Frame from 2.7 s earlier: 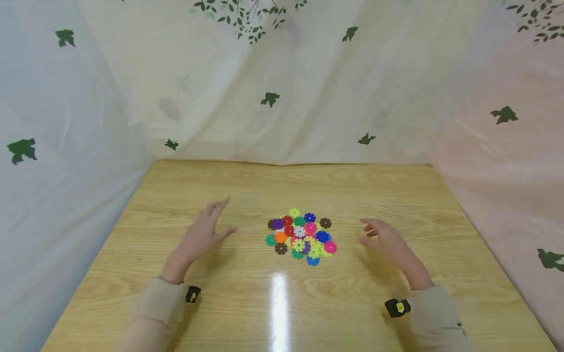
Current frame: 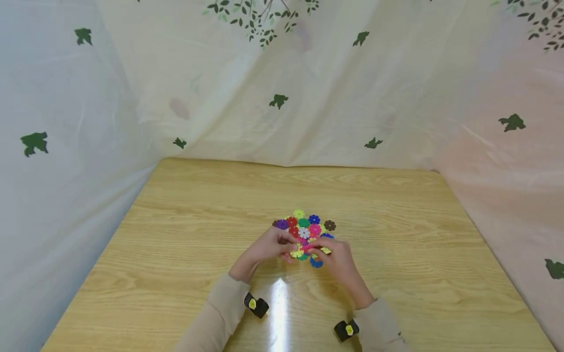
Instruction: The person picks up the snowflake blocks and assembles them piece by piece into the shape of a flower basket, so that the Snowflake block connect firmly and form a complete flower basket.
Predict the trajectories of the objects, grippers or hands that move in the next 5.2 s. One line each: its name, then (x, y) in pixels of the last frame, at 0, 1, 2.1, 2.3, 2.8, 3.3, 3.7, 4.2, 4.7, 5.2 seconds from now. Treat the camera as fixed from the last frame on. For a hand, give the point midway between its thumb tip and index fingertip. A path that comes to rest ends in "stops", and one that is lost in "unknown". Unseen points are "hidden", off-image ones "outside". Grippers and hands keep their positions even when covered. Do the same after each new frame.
yellow snowflake block: (297, 251) (290, 247) (291, 251) (290, 253) (293, 247) (289, 243) stops
purple snowflake block: hidden (310, 245) (311, 249) (310, 250) (313, 245) (308, 246) (306, 244) (307, 234) stops
yellow snowflake block: (320, 251) (320, 251) (320, 251) (320, 251) (320, 251) (320, 251) (317, 252) (311, 242) stops
left hand: (299, 248) (293, 245) (292, 248) (292, 249) (296, 243) (295, 243) (292, 241) (294, 235) (295, 232) (298, 239)
right hand: (308, 249) (313, 244) (314, 244) (314, 246) (317, 242) (318, 243) (321, 252) (317, 241) (311, 243) (310, 242)

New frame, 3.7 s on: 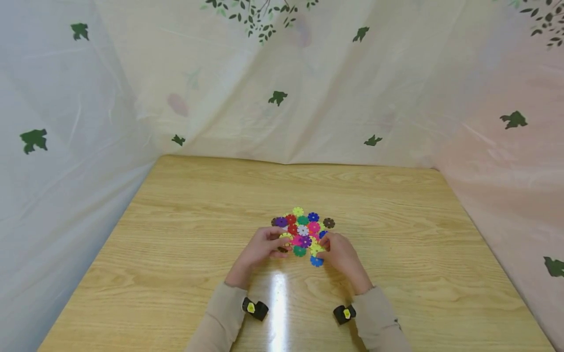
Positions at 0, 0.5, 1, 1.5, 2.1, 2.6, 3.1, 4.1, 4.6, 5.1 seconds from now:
yellow snowflake block: (286, 239) (286, 234) (287, 235) (287, 238) (292, 238) (290, 250) (287, 247) (297, 252) stops
purple snowflake block: (305, 242) (306, 232) (305, 230) (306, 232) (305, 230) (299, 231) (299, 232) (298, 233) (293, 233) (289, 232)
yellow snowflake block: (316, 249) (310, 240) (308, 239) (308, 241) (309, 236) (305, 238) (299, 234) (305, 238) (304, 237) (294, 230)
light blue snowflake block: (316, 260) (316, 260) (316, 260) (316, 260) (316, 260) (316, 260) (316, 261) (308, 244) (306, 242) (300, 235)
right hand: (320, 250) (316, 239) (310, 240) (309, 240) (310, 237) (312, 240) (319, 260) (309, 243) (310, 243) (314, 244)

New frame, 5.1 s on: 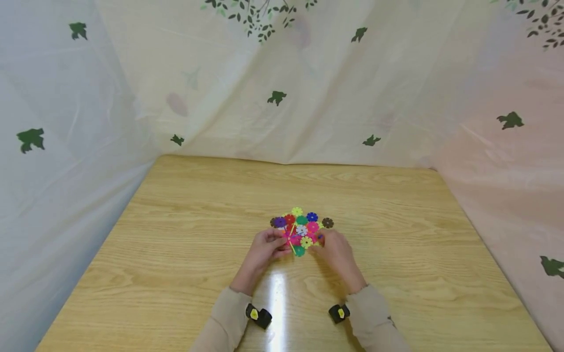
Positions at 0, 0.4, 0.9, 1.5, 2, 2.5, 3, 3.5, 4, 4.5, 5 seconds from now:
pink snowflake block: (290, 238) (289, 238) (290, 237) (291, 238) (292, 238) (299, 244) (299, 251) (293, 240) stops
yellow snowflake block: (293, 248) (293, 248) (297, 244) (298, 245) (300, 246) (310, 244) (310, 247) hidden hidden hidden hidden
purple snowflake block: (287, 232) (283, 232) (284, 231) hidden hidden (289, 237) (289, 245) hidden hidden hidden hidden
yellow snowflake block: (293, 230) (289, 229) (290, 226) (293, 228) (295, 228) (296, 232) (292, 240) (282, 234) stops
light blue snowflake block: (299, 235) (297, 232) (297, 229) (299, 231) (301, 232) (303, 232) (299, 239) (287, 231) stops
yellow snowflake block: (307, 242) (305, 236) (302, 236) (302, 237) (303, 239) (308, 236) (306, 240) (294, 230) (293, 229) stops
right hand: (312, 244) (307, 239) (303, 239) (304, 240) (303, 241) (310, 237) (309, 237) (317, 239) (310, 238) (310, 236) (301, 239)

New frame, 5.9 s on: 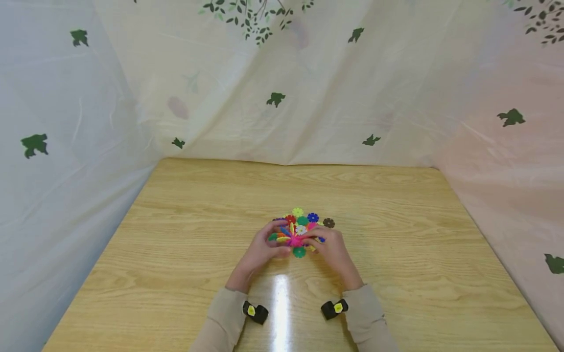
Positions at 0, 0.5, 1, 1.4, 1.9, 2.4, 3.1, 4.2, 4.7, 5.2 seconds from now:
pink snowflake block: (295, 242) (294, 248) (286, 239) stops
light blue snowflake block: (285, 232) (283, 243) (274, 237) (274, 238) (274, 237) (276, 236) (277, 238) hidden hidden hidden
yellow snowflake block: (292, 230) (287, 238) (278, 231) (277, 232) (277, 230) (278, 229) (280, 231) hidden hidden hidden
pink snowflake block: (305, 236) (301, 240) (291, 232) (290, 233) (292, 231) hidden hidden hidden hidden hidden

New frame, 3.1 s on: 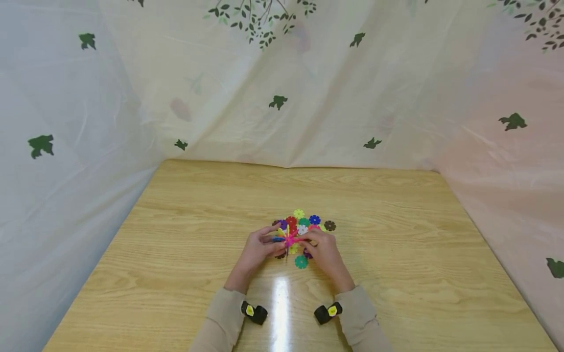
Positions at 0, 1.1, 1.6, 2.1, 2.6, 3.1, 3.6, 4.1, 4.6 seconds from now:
purple snowflake block: (308, 253) (308, 251) (302, 244) (298, 243) (299, 244) (298, 244) stops

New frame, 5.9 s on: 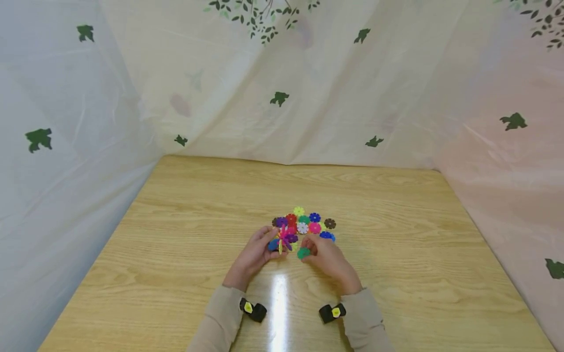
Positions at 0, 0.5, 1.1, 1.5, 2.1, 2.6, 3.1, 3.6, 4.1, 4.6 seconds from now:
light blue snowflake block: (273, 244) hidden hidden hidden hidden (279, 249) (281, 250) (284, 251) (286, 252) (297, 253)
green snowflake block: (304, 253) (302, 235) (298, 234) (297, 232) (296, 231) (294, 228) stops
yellow snowflake block: hidden hidden hidden (335, 256) (335, 256) (331, 251) (307, 238) (302, 237) (299, 237) (302, 234)
left hand: (279, 230) (284, 234) (285, 231) (285, 231) (285, 231) (284, 232) (283, 233) (288, 231) (288, 234) (294, 235)
right hand: (303, 251) (305, 231) (300, 234) (297, 233) (326, 243) (331, 252) (308, 234) (303, 235) (300, 235) (304, 230)

